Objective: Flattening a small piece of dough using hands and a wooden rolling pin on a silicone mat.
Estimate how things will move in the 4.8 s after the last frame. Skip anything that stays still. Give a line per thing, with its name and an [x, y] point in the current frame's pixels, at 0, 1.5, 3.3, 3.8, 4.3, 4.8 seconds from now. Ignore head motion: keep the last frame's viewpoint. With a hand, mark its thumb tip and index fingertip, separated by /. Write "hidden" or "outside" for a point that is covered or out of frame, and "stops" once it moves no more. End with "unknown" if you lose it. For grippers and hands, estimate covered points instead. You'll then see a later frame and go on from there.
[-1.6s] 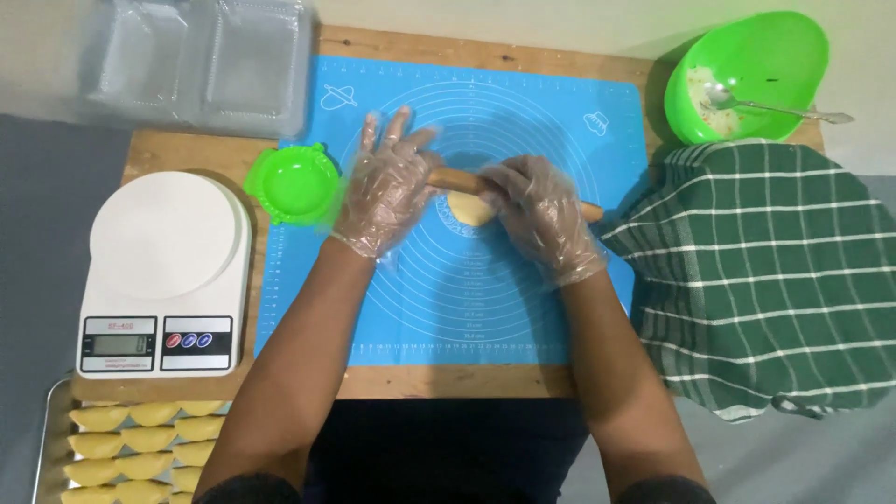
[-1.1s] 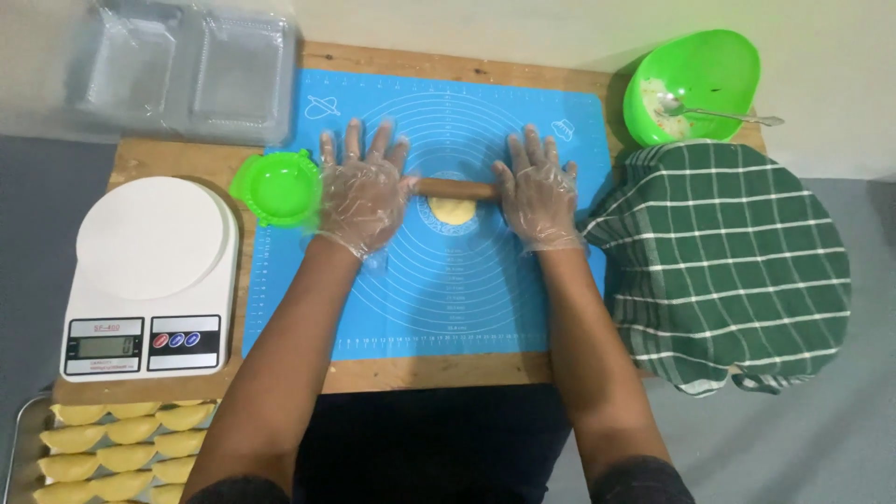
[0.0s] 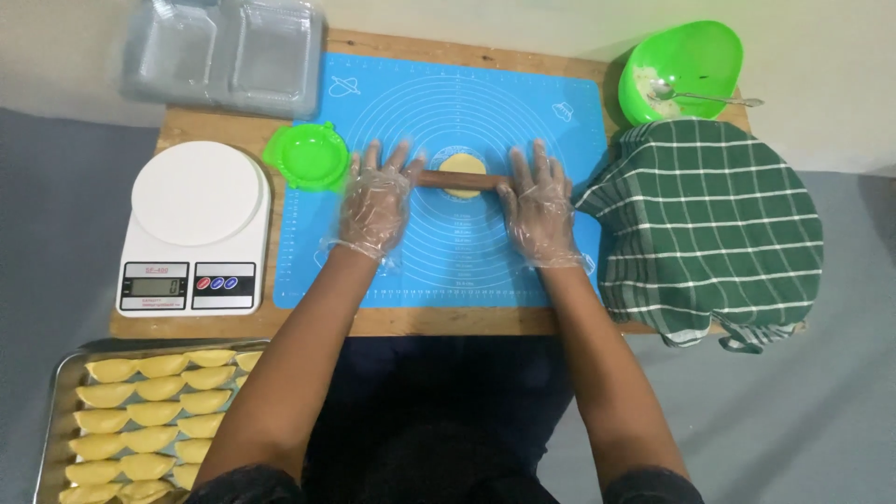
wooden rolling pin: [465, 181] [478, 179] [473, 104] [519, 111] [529, 105] [536, 101]
small piece of yellow dough: [462, 175] [466, 162] [464, 147] [468, 165] [477, 152] [493, 119]
left hand: [401, 190]/[421, 161] [441, 179]/[438, 159] [433, 72]/[422, 91] [466, 145]/[466, 128] [477, 129]/[480, 133] [478, 102]/[486, 98]
right hand: [502, 188]/[517, 154] [511, 194]/[513, 163] [496, 100]/[497, 79] [533, 140]/[545, 127] [521, 134]/[543, 109] [504, 137]/[507, 127]

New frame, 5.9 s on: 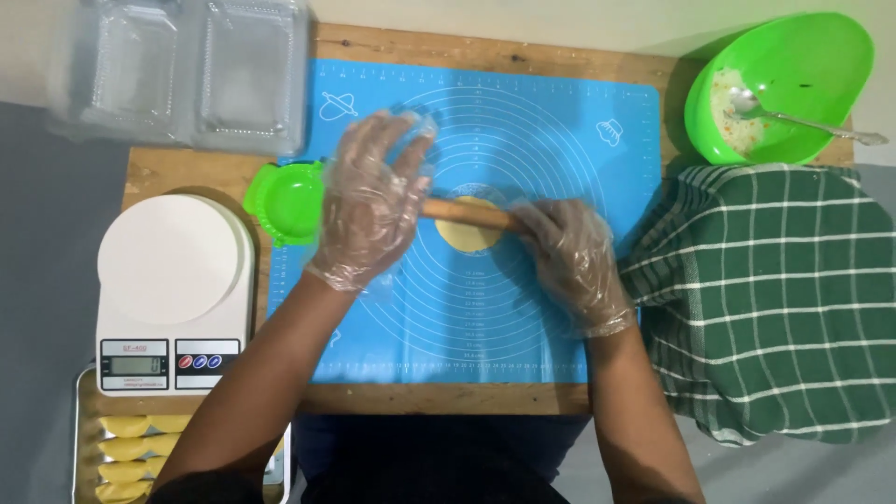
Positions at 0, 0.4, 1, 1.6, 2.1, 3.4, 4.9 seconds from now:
wooden rolling pin: [487, 217] [484, 222] [486, 226] [482, 255] [480, 249] [474, 233] [483, 213]
left hand: [429, 177]/[435, 139] [451, 182]/[442, 140] [459, 212]/[450, 167] [436, 260]/[433, 218] [446, 249]/[427, 210] [434, 215]/[422, 167] [454, 203]/[441, 168]
right hand: [524, 234]/[522, 212] [518, 208]/[530, 171] [513, 212]/[528, 168] [513, 283]/[532, 230] [524, 254]/[530, 216] [509, 220]/[528, 177] [519, 190]/[529, 156]

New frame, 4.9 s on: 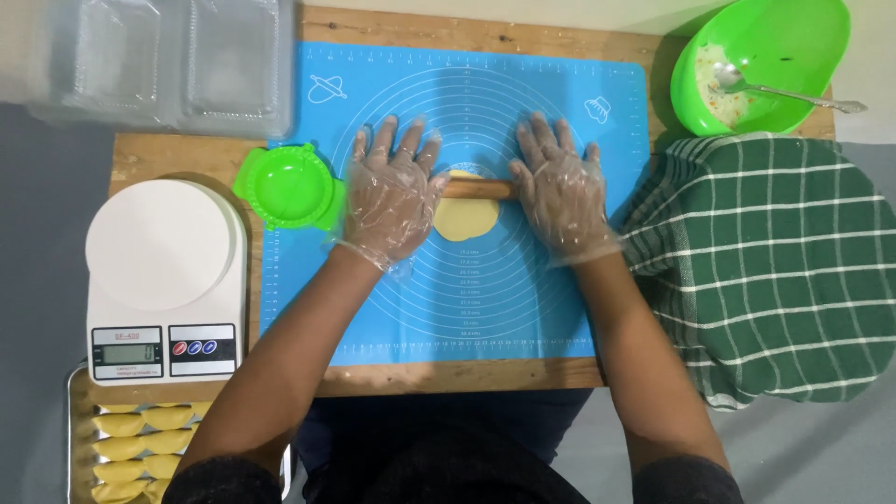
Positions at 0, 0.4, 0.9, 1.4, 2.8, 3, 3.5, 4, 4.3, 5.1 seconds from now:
wooden rolling pin: [476, 188] [479, 203] [481, 221] [476, 232] [475, 202] [476, 210] [491, 221] [489, 225] [482, 215] [485, 172]
left hand: [447, 177]/[433, 144] [442, 193]/[451, 166] [435, 212]/[452, 192] [417, 218]/[433, 199] [434, 209]/[421, 166] [420, 234]/[420, 193] [422, 260]/[447, 231] [429, 242]/[438, 223] [431, 205]/[423, 164] [451, 98]/[441, 50]
right hand: [511, 163]/[520, 130] [517, 218]/[532, 168] [510, 253]/[533, 202] [505, 276]/[526, 222] [518, 209]/[525, 162] [522, 222]/[525, 172] [543, 224]/[535, 186] [543, 227]/[543, 204] [524, 218]/[528, 178] [534, 151]/[558, 126]

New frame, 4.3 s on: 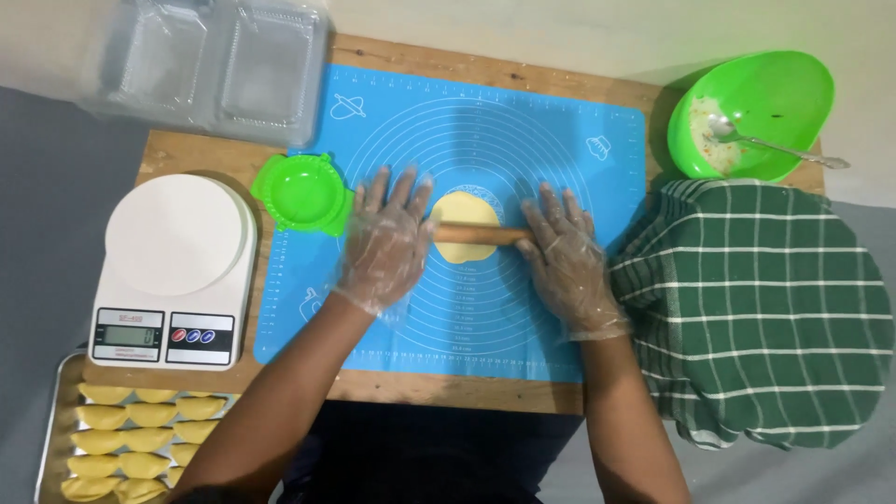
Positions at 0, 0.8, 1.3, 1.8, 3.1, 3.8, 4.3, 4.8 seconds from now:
wooden rolling pin: [480, 235] [486, 196] [485, 194] [482, 239] [497, 179] [471, 229] [472, 206] [479, 193]
left hand: [433, 221]/[429, 183] [460, 126]/[455, 84] [437, 192]/[432, 167] [456, 235]/[447, 202] [471, 132]/[453, 140] [430, 236]/[418, 207] [442, 151]/[441, 107] [457, 121]/[455, 75]
right hand: [520, 241]/[526, 205] [533, 180]/[558, 160] [547, 175]/[561, 159] [527, 242]/[542, 205] [550, 111]/[564, 99] [517, 209]/[532, 181] [512, 181]/[538, 154] [519, 173]/[546, 148]

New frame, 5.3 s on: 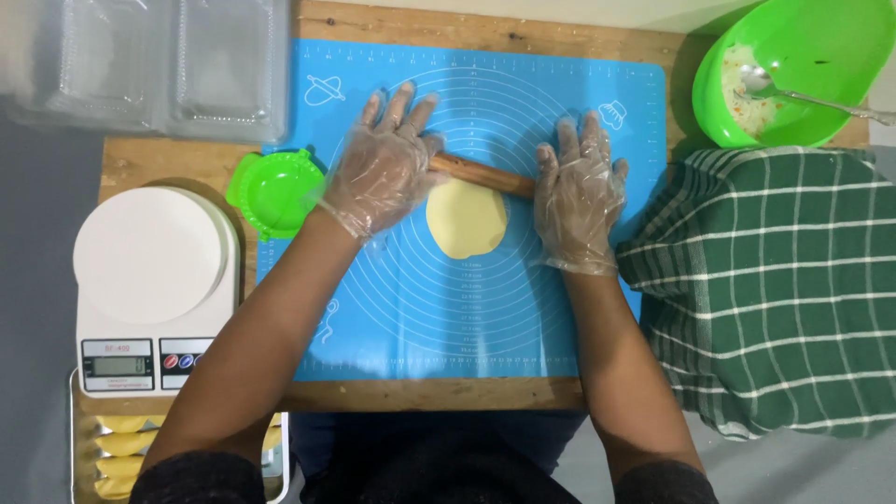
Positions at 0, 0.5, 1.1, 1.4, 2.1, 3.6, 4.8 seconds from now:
wooden rolling pin: [484, 175] [483, 201] [488, 240] [483, 252] [469, 282] [485, 218] [475, 265]
left hand: [453, 176]/[438, 146] [457, 207]/[437, 172] [441, 231]/[437, 201] [430, 234]/[433, 209] [429, 252]/[407, 263] [439, 224]/[438, 215] [438, 252]/[429, 231]
right hand: [546, 148]/[567, 120] [527, 171]/[547, 135] [515, 276]/[550, 222] [504, 309]/[544, 254] [515, 316]/[523, 283] [526, 228]/[541, 209] [533, 284]/[525, 264]

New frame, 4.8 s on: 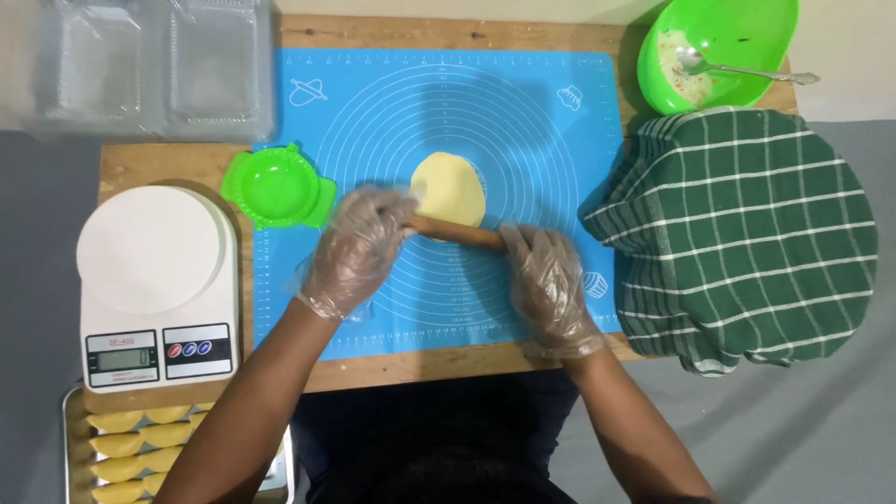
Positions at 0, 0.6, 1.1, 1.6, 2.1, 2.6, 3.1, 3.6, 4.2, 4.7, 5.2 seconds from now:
wooden rolling pin: [456, 232] [550, 71] [563, 83] [569, 77] [566, 83] [571, 88] [573, 85] [534, 73] [469, 138] [466, 190] [462, 170]
small piece of yellow dough: [448, 193] [453, 199] [456, 201] [527, 171] [470, 171] [463, 173] [461, 175] [454, 177] stops
left hand: [422, 222]/[412, 202] [454, 165]/[452, 146] [452, 169]/[458, 164] [521, 159]/[518, 166] [440, 180]/[451, 182] [429, 178]/[444, 175] [480, 209]/[482, 157] [456, 181]/[452, 134] [383, 150]/[379, 95] [424, 177]/[418, 139] [421, 119]/[410, 76]
right hand: [512, 247]/[503, 230] [553, 135]/[547, 114] [561, 136]/[553, 115] [564, 136]/[558, 114] [564, 134]/[558, 113] [556, 125]/[555, 114] [555, 122]/[555, 116] [546, 134]/[560, 114] [514, 172]/[519, 146] [497, 200]/[496, 181] [505, 160]/[513, 119]

